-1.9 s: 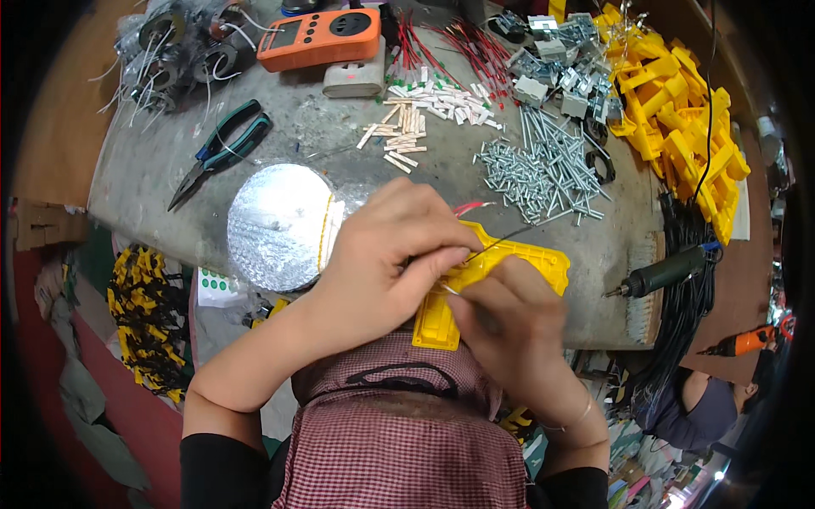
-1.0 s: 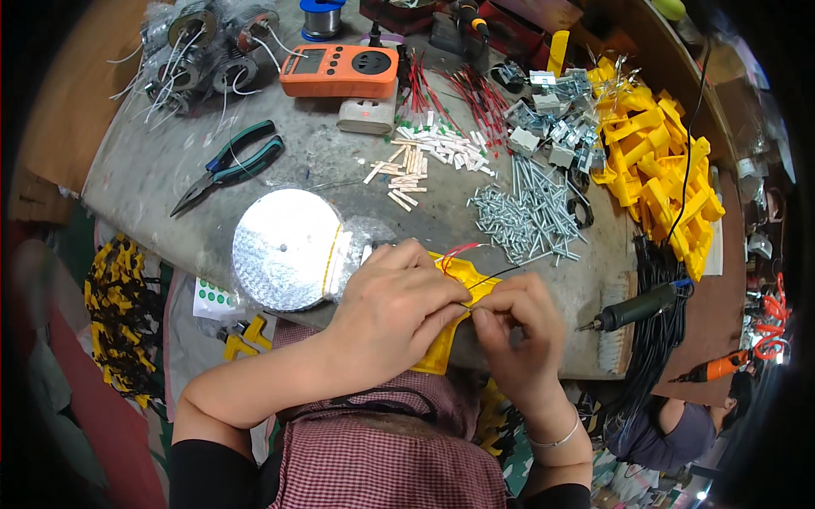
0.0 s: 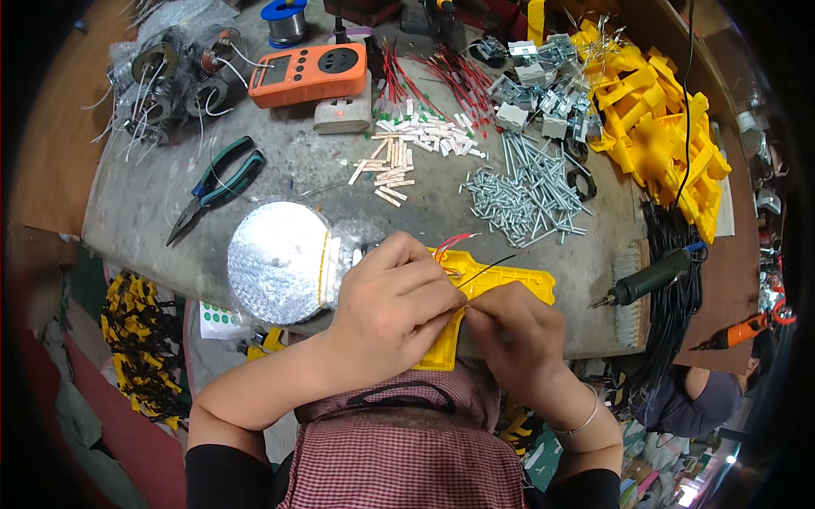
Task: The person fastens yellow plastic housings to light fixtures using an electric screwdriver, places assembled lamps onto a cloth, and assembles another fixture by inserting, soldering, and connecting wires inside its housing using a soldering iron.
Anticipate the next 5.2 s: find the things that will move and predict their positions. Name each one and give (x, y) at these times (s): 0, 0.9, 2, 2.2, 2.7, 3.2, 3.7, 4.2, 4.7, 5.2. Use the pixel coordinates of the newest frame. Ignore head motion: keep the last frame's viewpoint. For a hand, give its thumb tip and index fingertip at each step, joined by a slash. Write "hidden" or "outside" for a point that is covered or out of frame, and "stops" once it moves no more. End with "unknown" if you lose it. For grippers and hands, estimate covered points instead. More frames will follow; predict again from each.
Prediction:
black power cord: hidden hidden (665, 259) (641, 252) (632, 239) (627, 240) (636, 247) stops
beige insulating sleeve: hidden hidden hidden hidden hidden hidden hidden (500, 276) (515, 306) (525, 331)
left hand: (443, 311)/(453, 301) (380, 317)/(392, 243) (536, 414)/(537, 396) (498, 386)/(501, 360) (484, 396)/(489, 384) (385, 208)/(391, 194) (486, 283)/(495, 271) (515, 289)/(507, 286) (507, 326)/(520, 317) (515, 337)/(524, 327)
right hand: (475, 309)/(475, 307) (698, 257)/(701, 252) (684, 279)/(665, 251) (646, 268)/(657, 250) (510, 391)/(510, 373) (506, 307)/(509, 297) (526, 310)/(523, 309) (507, 331)/(505, 341) (500, 333)/(498, 336) (520, 345)/(527, 321)

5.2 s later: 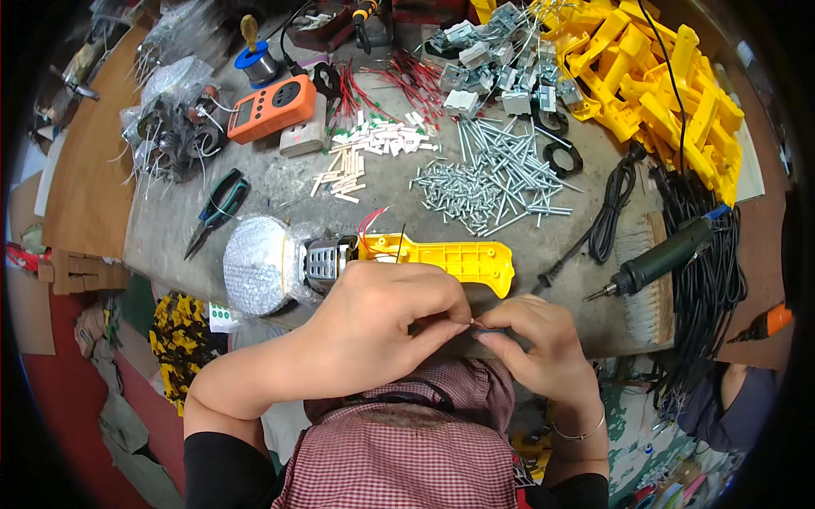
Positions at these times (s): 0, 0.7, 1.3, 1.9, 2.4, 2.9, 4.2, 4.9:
lamp fixture with yellow plastic housing: (376, 252) (376, 252) (389, 256) (390, 250) (402, 254) (408, 257) (400, 267) (342, 263)
black power cord: (609, 219) (582, 232) (566, 229) (545, 226) (534, 230) (524, 221) (559, 223) (556, 209)
beige insulating sleeve: (475, 324) (429, 369) hidden hidden hidden hidden (417, 320) (417, 320)
left hand: (454, 330)/(459, 319) (362, 386)/(364, 366) (389, 292)/(390, 275) (393, 290)/(389, 270) (389, 301)/(387, 284) (394, 302)/(390, 290) (368, 293)/(375, 277) (427, 293)/(427, 278)
right hand: (481, 341)/(484, 315) (443, 381)/(445, 370) (421, 286)/(423, 271) (424, 280)/(428, 277) (425, 289)/(428, 267) (414, 303)/(418, 292) (483, 329)/(492, 318) (479, 289)/(469, 273)

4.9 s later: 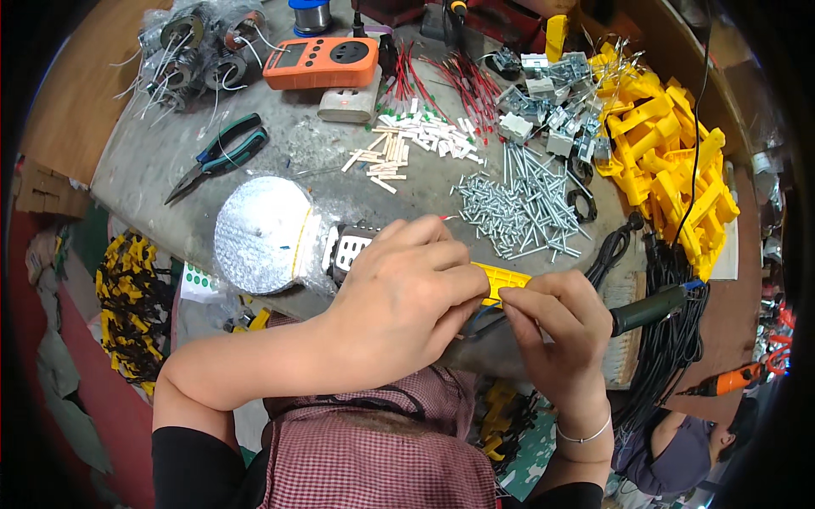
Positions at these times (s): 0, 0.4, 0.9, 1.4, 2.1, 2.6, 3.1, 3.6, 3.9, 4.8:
lamp fixture with yellow plastic housing: (363, 252) (364, 254) (363, 252) (359, 255) (421, 270) stops
black and orange soldering iron: (457, 10) (457, 10) (457, 10) (457, 10) (457, 10) (461, 17) (638, 127) (596, 157) (592, 147) (649, 177)
thin solder wire strand: hidden hidden hidden hidden (327, 146) (343, 164) (273, 135) (295, 137) (289, 136) hidden
left hand: (461, 304)/(470, 291) (471, 317)/(483, 302) (465, 316)/(480, 308) (462, 318)/(477, 309) (318, 172)/(315, 161) (341, 199)/(347, 184) (364, 247)/(394, 233) (400, 205)/(436, 194) (404, 206)/(435, 191) (352, 241)/(369, 228)
right hand: (510, 310)/(513, 294) (497, 315)/(507, 321) (496, 328)/(490, 328) (488, 341)/(491, 339) (553, 242)/(552, 257) (460, 29)/outside (691, 123)/(678, 127) (627, 139)/(621, 145) (624, 138)/(621, 143) (676, 161)/(667, 163)

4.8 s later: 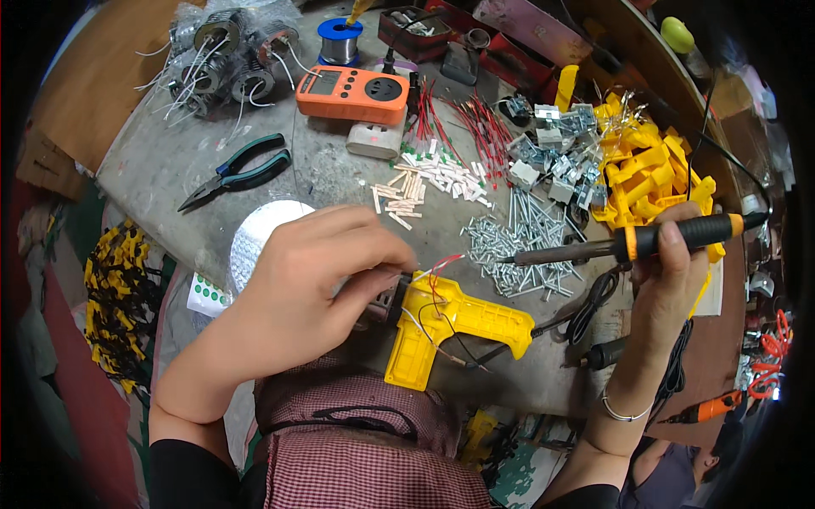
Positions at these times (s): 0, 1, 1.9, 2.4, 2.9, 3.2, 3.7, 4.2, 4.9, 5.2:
lamp fixture with yellow plastic housing: (430, 302) (430, 302) (430, 302) (430, 302) (430, 302) (430, 302) (430, 302) (430, 302) (444, 309) (450, 295)
black and orange soldering iron: (643, 242) (646, 369) (647, 363) (653, 364) (662, 358) (597, 325) (596, 318) (600, 305) (524, 66) (453, 98)
thin solder wire strand: hidden (336, 201) (356, 218) (320, 225) (283, 232) (291, 194) (294, 186) (308, 215) (296, 222) (290, 226)
beige insulating sleeve: (453, 359) (453, 359) (453, 359) (453, 359) (453, 359) (453, 359) (453, 359) (453, 359) (463, 342) (468, 333)
left hand: (379, 275)/(398, 265) (461, 340)/(472, 330) (472, 340)/(484, 328) (442, 338)/(455, 324) (376, 324)/(385, 315) (410, 327)/(421, 316) (418, 329)/(429, 319) (305, 221)/(312, 206) (418, 338)/(430, 324) (427, 313)/(447, 302)
right hand: (667, 221)/(659, 220) (697, 319)/(687, 302) (693, 322)/(689, 305) (700, 314)/(695, 295) (707, 323)/(699, 295) (639, 285)/(634, 280) (635, 282)/(627, 276) (633, 276)/(622, 275) (507, 67)/(517, 47) (528, 114)/(523, 94)

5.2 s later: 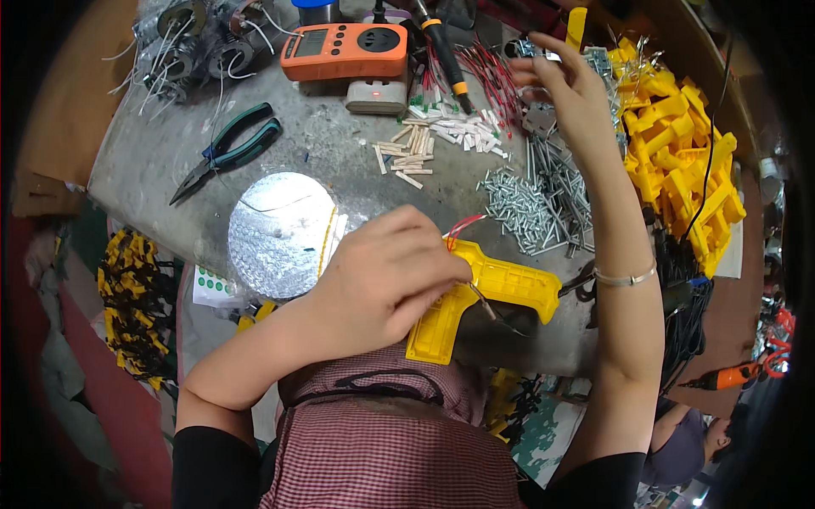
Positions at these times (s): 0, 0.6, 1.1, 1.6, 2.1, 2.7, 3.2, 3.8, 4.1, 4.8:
lamp fixture with yellow plastic housing: (465, 265) (459, 268) (449, 272) (458, 272) (462, 280) (439, 272) (437, 267) (439, 279) (435, 277) (427, 276)
black power cord: (579, 280) (616, 263) (620, 252) stops
black and orange soldering iron: (442, 53) (442, 53) (442, 53) (478, 29) outside hidden hidden hidden hidden hidden
beige insulating sleeve: (486, 308) (476, 294) (456, 311) (463, 303) (460, 317) (455, 335) stops
left hand: (441, 288)/(463, 275) (432, 287)/(448, 275) (443, 316)/(439, 298) (448, 305)/(454, 287) (454, 312)/(450, 295) (412, 349)/(427, 336) (428, 346)/(437, 313) (416, 339)/(432, 325) (411, 344)/(424, 330) (169, 209)/(154, 201)
right hand: (536, 59)/(528, 39) (476, 311)/(488, 305) (519, 298)/(509, 274) (505, 59)/(507, 41) (522, 11)/outside (494, 11)/(504, 7) (598, 192)/(603, 161) (538, 314)/(542, 287) (520, 313)/(522, 288) (517, 306)/(520, 283)

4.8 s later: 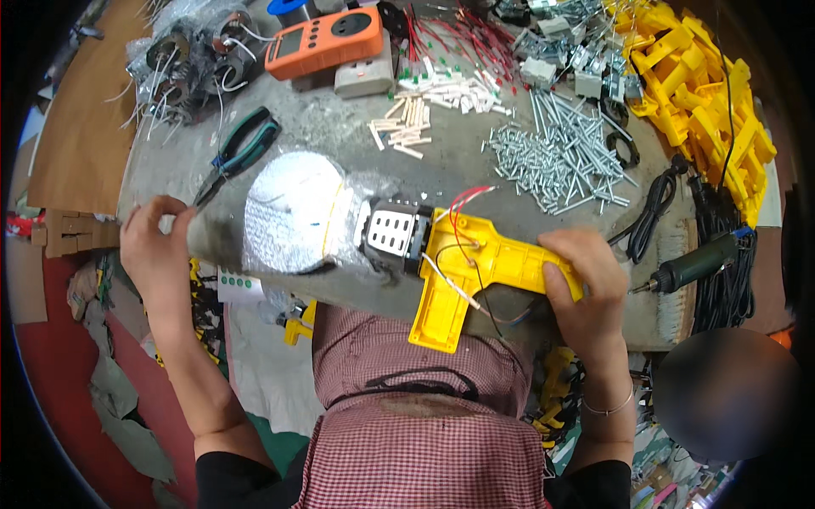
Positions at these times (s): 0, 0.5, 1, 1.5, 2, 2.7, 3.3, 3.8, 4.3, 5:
lamp fixture with yellow plastic housing: (446, 242) (476, 249) (478, 246) (479, 243) (475, 248) (478, 249) (458, 235) (418, 224) stops
white insulating sleeve: hidden hidden hidden (523, 197) (497, 211) (476, 227) (458, 219) (457, 207) stops
white insulating sleeve: hidden hidden hidden hidden hidden (443, 106) hidden hidden (601, 259) (554, 271)
left hand: (190, 210)/(175, 203) (465, 239)/(465, 208) (468, 225)/(469, 206) (469, 223)/(473, 202) (467, 228)/(471, 208) (466, 248)/(470, 205) (427, 226)/(443, 184) (523, 281)/(524, 259) (512, 274)/(516, 261) (512, 283)/(518, 267)
right hand: (549, 267)/(548, 241) (496, 212)/(502, 202) (505, 112)/(504, 104) (529, 198)/(528, 182) (509, 208)/(509, 196) (469, 108)/(468, 103) (549, 311)/(550, 289) (556, 268)/(563, 259) (588, 265)/(594, 240) (552, 280)/(552, 263)

